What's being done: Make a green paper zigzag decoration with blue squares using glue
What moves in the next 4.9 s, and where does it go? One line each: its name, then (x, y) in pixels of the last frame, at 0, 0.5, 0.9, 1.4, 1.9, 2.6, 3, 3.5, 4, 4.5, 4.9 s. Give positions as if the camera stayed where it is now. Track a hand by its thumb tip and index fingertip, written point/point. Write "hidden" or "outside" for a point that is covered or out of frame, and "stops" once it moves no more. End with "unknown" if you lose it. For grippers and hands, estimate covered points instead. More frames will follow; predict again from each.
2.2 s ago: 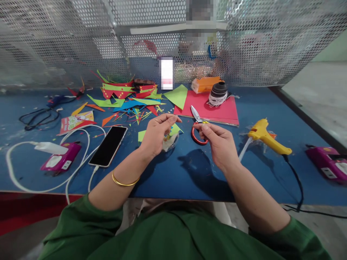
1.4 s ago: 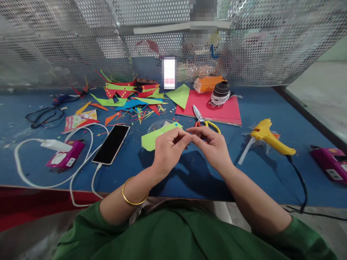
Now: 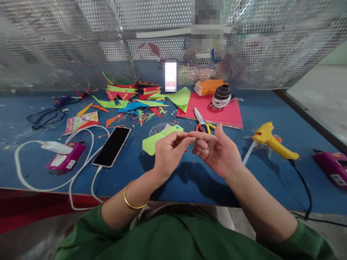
left hand: (193, 137)/(191, 139) (186, 138)/(188, 142) (184, 132)/(187, 135) (187, 134)/(185, 139) (191, 140)/(185, 143) (188, 136)/(185, 144) (193, 140)/(193, 146) (203, 144)/(206, 155) (202, 144)/(204, 158) (212, 166)/(217, 158) (156, 132)/(157, 132)
right hand: (217, 120)/(189, 135) (214, 124)/(188, 134) (213, 130)/(197, 130) (196, 150)/(184, 138) (200, 151)/(185, 146) (207, 151)/(193, 145) (210, 154)/(198, 146) (212, 163)/(204, 158) (233, 161)/(226, 155) (194, 186)/(195, 159) (209, 158)/(208, 144)

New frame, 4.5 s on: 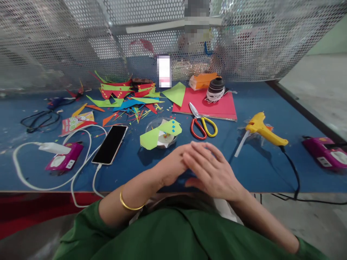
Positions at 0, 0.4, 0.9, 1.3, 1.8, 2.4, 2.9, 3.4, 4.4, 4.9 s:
green paper zigzag with blue squares: (159, 131) (161, 131) (156, 128) (169, 128) (140, 116) (175, 120) (179, 128) (189, 143) (186, 130) (183, 129)
yellow hot glue gun: (262, 129) (262, 129) (262, 129) (258, 126) (307, 126) (216, 109) (240, 98) (200, 125) (208, 118) (206, 139)
left hand: (206, 155)/(211, 148) (152, 127)/(153, 127) (152, 129)/(149, 134) (162, 128)/(159, 134) (134, 122)/(132, 126) (165, 122)/(164, 125) (170, 126)/(169, 131) (183, 137)/(184, 142) (175, 128)/(173, 124) (169, 123)/(169, 127)
right hand: (190, 174)/(190, 149) (204, 149)/(202, 136) (242, 135)/(243, 122) (257, 132)/(263, 133) (287, 131)/(292, 133) (200, 115)/(206, 116) (216, 106)/(227, 106) (191, 139)/(196, 134) (193, 129)/(202, 126) (199, 143)/(201, 133)

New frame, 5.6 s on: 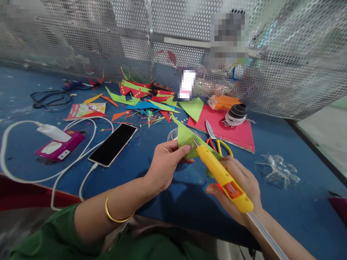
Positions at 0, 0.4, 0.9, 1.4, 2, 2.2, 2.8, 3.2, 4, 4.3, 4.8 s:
green paper zigzag with blue squares: (194, 142) (194, 143) (195, 144) (195, 143) (195, 144) (195, 144) (194, 143) (195, 143) (202, 149) (203, 149) (191, 135)
yellow hot glue gun: (224, 178) (222, 177) (223, 178) (224, 176) (224, 177) (225, 176) (224, 176) (226, 178) (251, 161) (259, 155) (273, 154)
left hand: (198, 145)/(197, 146) (198, 146)/(197, 145) (198, 146)/(197, 144) (199, 146)/(198, 145) (199, 146)/(198, 145) (199, 146)/(197, 146) (197, 145)/(197, 144) (198, 146)/(197, 146) (197, 145)/(196, 147) (196, 142)/(194, 143) (181, 128)/(178, 129)
right hand: (204, 186)/(214, 175) (204, 177)/(216, 176) (203, 177)/(218, 178) (204, 177)/(222, 181) (204, 179)/(225, 183) (205, 175)/(224, 183) (205, 176)/(223, 182) (205, 176)/(222, 181) unknown

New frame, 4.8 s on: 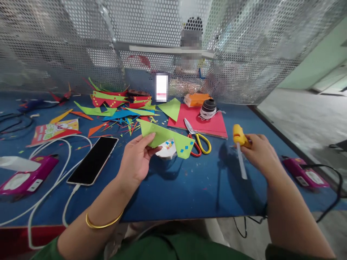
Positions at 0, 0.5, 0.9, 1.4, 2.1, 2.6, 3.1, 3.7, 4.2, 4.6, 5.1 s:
green paper zigzag with blue squares: (168, 136) (155, 123) (143, 118) (141, 120) (141, 120) (147, 121) (173, 142) (180, 143) (177, 141) stops
yellow hot glue gun: (240, 137) (248, 145) stops
small blue paper square: hidden hidden hidden hidden hidden (172, 141) (176, 142) (182, 143) (177, 146) stops
left hand: (157, 133)/(155, 134) (137, 126)/(136, 125) (125, 122)/(124, 123) (127, 123)/(127, 123) (127, 123)/(127, 123) (134, 124)/(131, 124) (171, 141)/(170, 140) (174, 147)/(169, 145) (179, 147)/(177, 146) (177, 147)/(175, 148) (178, 149)/(177, 149)
right hand: (236, 144)/(238, 141) (246, 140)/(244, 139) (174, 142)/(173, 144) (168, 141)/(169, 142) (168, 139)/(167, 142) (171, 141)/(172, 143) (179, 142)/(178, 146) (185, 141)/(186, 145) (181, 144)/(178, 145) (180, 144)/(177, 146) (180, 145)/(180, 148)

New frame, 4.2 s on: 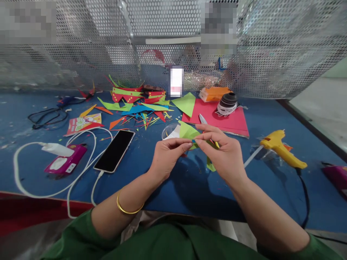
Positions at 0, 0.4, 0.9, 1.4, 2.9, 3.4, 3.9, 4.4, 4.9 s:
green paper zigzag with blue squares: (193, 136) (192, 136) (193, 136) (195, 141) (189, 143) (187, 142) (186, 143) (187, 143) (188, 140)
left hand: (195, 143)/(193, 142) (193, 143)/(191, 144) (194, 145)/(192, 145) (195, 145)/(181, 134) (192, 142)/(191, 140) (191, 144)/(190, 139) (191, 143)/(191, 140) (192, 142)/(190, 140) (190, 141)/(186, 138)
right hand: (197, 139)/(195, 141) (196, 140)/(193, 141) (196, 140)/(197, 144) (198, 142)/(201, 146) (195, 139)/(195, 142) (194, 138)/(194, 140) (193, 138)/(194, 140) (193, 139)/(194, 141) (198, 136)/(197, 138)

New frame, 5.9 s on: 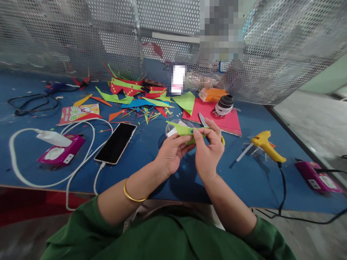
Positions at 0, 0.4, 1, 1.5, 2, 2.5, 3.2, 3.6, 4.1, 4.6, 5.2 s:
green paper zigzag with blue squares: (189, 132) (190, 131) (195, 136) (194, 139) (194, 140) (195, 139) (193, 141) (195, 138) (187, 133) (197, 136) (203, 133)
left hand: (193, 137)/(191, 131) (193, 137)/(192, 131) (194, 136)/(192, 132) (201, 138)/(194, 135) (201, 137)/(195, 137) (202, 138)/(195, 136) (200, 136)/(195, 135) (200, 137)/(195, 136) (198, 135)/(194, 135) (196, 134)/(193, 133) (196, 129)/(196, 133)
right hand: (197, 130)/(195, 133) (196, 131)/(196, 134) (202, 128)/(202, 124) (202, 132)/(200, 131) (202, 133)/(200, 134) (202, 134)/(201, 133) (201, 135)/(200, 134) (202, 133)/(201, 134) (196, 142)/(192, 134) (205, 135)/(203, 126) (210, 130)/(209, 122)

